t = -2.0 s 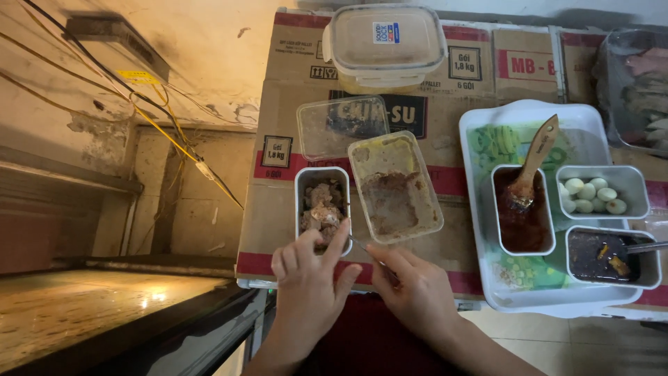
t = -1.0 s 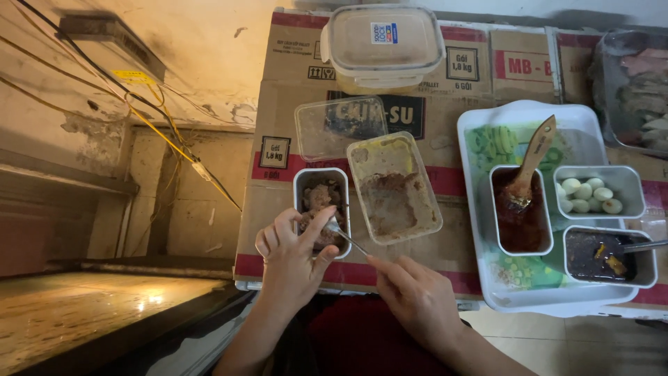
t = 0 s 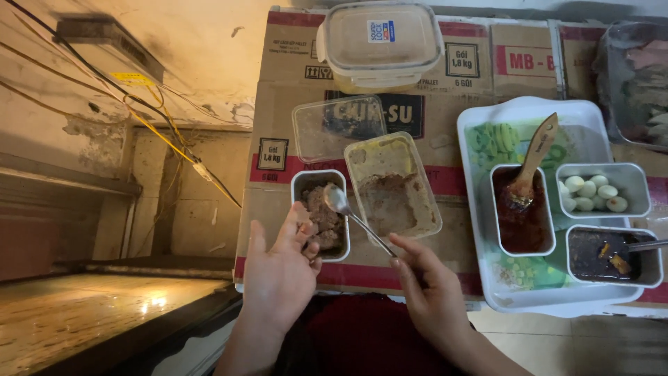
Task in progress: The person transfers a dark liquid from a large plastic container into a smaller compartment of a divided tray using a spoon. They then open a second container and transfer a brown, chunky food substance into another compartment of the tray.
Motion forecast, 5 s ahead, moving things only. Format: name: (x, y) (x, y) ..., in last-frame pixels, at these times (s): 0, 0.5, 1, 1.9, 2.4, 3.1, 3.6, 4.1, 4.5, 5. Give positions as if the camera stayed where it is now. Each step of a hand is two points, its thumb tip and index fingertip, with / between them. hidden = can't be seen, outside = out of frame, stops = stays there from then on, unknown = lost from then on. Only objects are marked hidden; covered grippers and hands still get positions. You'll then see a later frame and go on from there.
long metal spoon: (365, 228) (334, 241) (341, 226) (344, 240) (364, 231) (348, 229) (354, 240) (376, 249) (355, 241) (354, 239)
left hand: (253, 222)/(302, 204) (257, 225)/(306, 206) (246, 230)/(300, 213) (305, 236)/(311, 210) (258, 222)/(308, 205) (281, 238)/(299, 222) (312, 236)/(320, 217) (293, 239)/(315, 234) (262, 240)/(298, 223) (252, 248)/(303, 219)
right hand: (396, 266)/(390, 240) (379, 265)/(363, 250) (382, 252)/(365, 234) (383, 263)/(370, 249) (397, 263)/(385, 245) (383, 259)/(373, 242) (386, 266)/(376, 252) (406, 277)/(395, 260) (386, 267)/(371, 254) (386, 269)/(373, 252)

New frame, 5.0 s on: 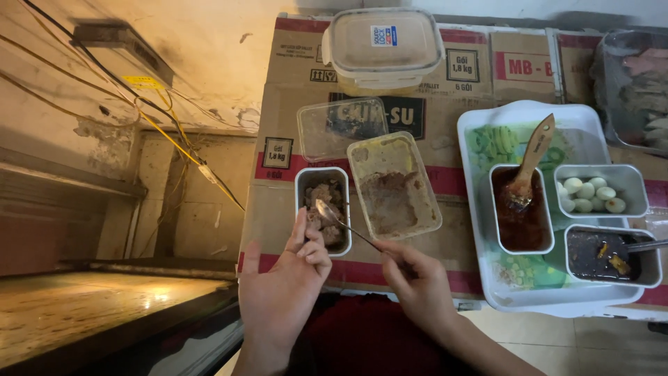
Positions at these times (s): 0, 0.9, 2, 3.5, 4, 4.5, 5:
long metal spoon: (355, 232) (353, 228) (369, 252) (427, 209) (429, 227) (448, 214) (426, 224)
left hand: (255, 239)/(305, 211) (269, 230)/(318, 219) (283, 241)/(283, 232) (385, 239)/(368, 228) (387, 240)/(365, 230) (389, 242)/(364, 226) (388, 250)/(364, 224)
right hand: (386, 262)/(373, 245) (380, 252)/(368, 240) (397, 282)/(395, 272) (452, 243)/(436, 236) (454, 245)/(445, 244) (487, 210)/(463, 221) (456, 214)/(442, 226)

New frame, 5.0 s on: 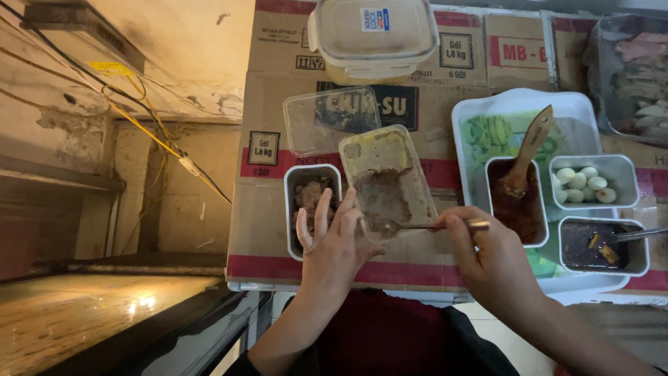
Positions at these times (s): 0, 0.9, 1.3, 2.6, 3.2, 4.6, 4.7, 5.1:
long metal spoon: (423, 226) (408, 222) (427, 198) (408, 211) (416, 226) (411, 206) (404, 206) (421, 178)
left hand: (382, 250)/(357, 224) (379, 243)/(359, 210) (379, 240)/(356, 204) (379, 242)/(354, 200) stops
right hand: (454, 217)/(439, 227) (415, 217)/(410, 222) (452, 195)/(437, 197) (423, 227)/(408, 224) (425, 242)/(426, 240) (402, 212)/(415, 212) (396, 206)/(421, 209) (440, 168)/(427, 178)

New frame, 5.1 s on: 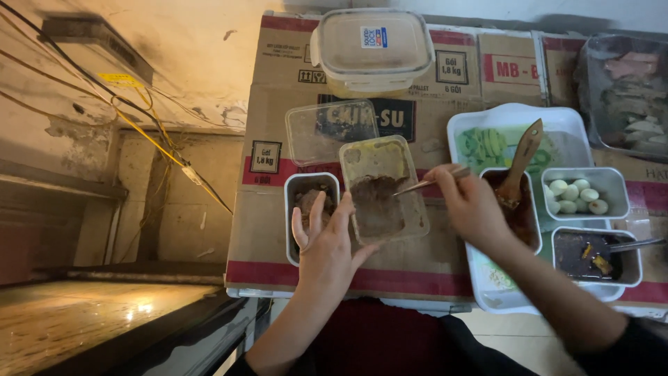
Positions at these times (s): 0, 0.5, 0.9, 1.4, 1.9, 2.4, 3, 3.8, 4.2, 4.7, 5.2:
long metal spoon: (417, 186) (406, 208) (392, 222) (423, 202) (376, 215) (373, 219) (377, 220) (371, 220) (335, 235) (337, 227) (418, 248)
left hand: (377, 248)/(351, 206) (376, 247)/(352, 204) (376, 248)/(352, 206) (381, 251)/(352, 205) (353, 253)/(340, 215) (347, 244)/(334, 208) (344, 242)/(329, 203) (254, 200)/(297, 182) (251, 204)/(298, 189) (303, 213)/(302, 192) (309, 228)/(306, 222)
right hand: (435, 176)/(423, 186) (408, 210)/(401, 212) (409, 225)/(405, 228) (455, 183)/(437, 196) (405, 218)/(387, 217) (409, 221)/(391, 224) (412, 219)/(395, 223) (409, 257)/(390, 254) (374, 279)/(358, 280) (370, 269)/(360, 268) (446, 286)/(427, 288)

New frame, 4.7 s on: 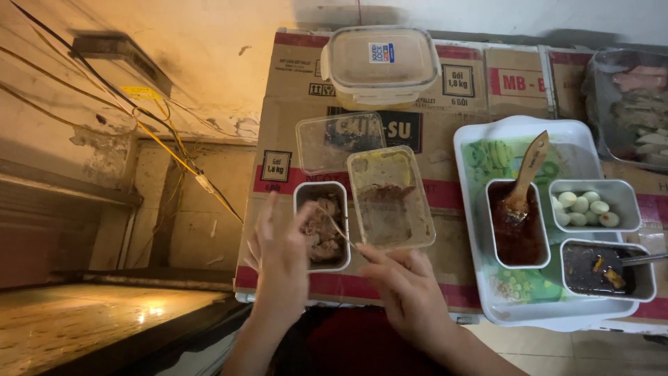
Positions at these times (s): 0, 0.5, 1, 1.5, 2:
long metal spoon: (342, 234) (421, 256) (417, 246) (408, 245) (416, 278)
left hand: (310, 220)/(309, 200) (315, 235)/(312, 229) (313, 276)/(294, 241) (315, 298)/(304, 265) (300, 307)/(284, 285)
right hand: (374, 276)/(364, 275) (449, 294)/(431, 296) (443, 296)/(432, 289) (439, 293)/(429, 287) (435, 306)/(425, 302)

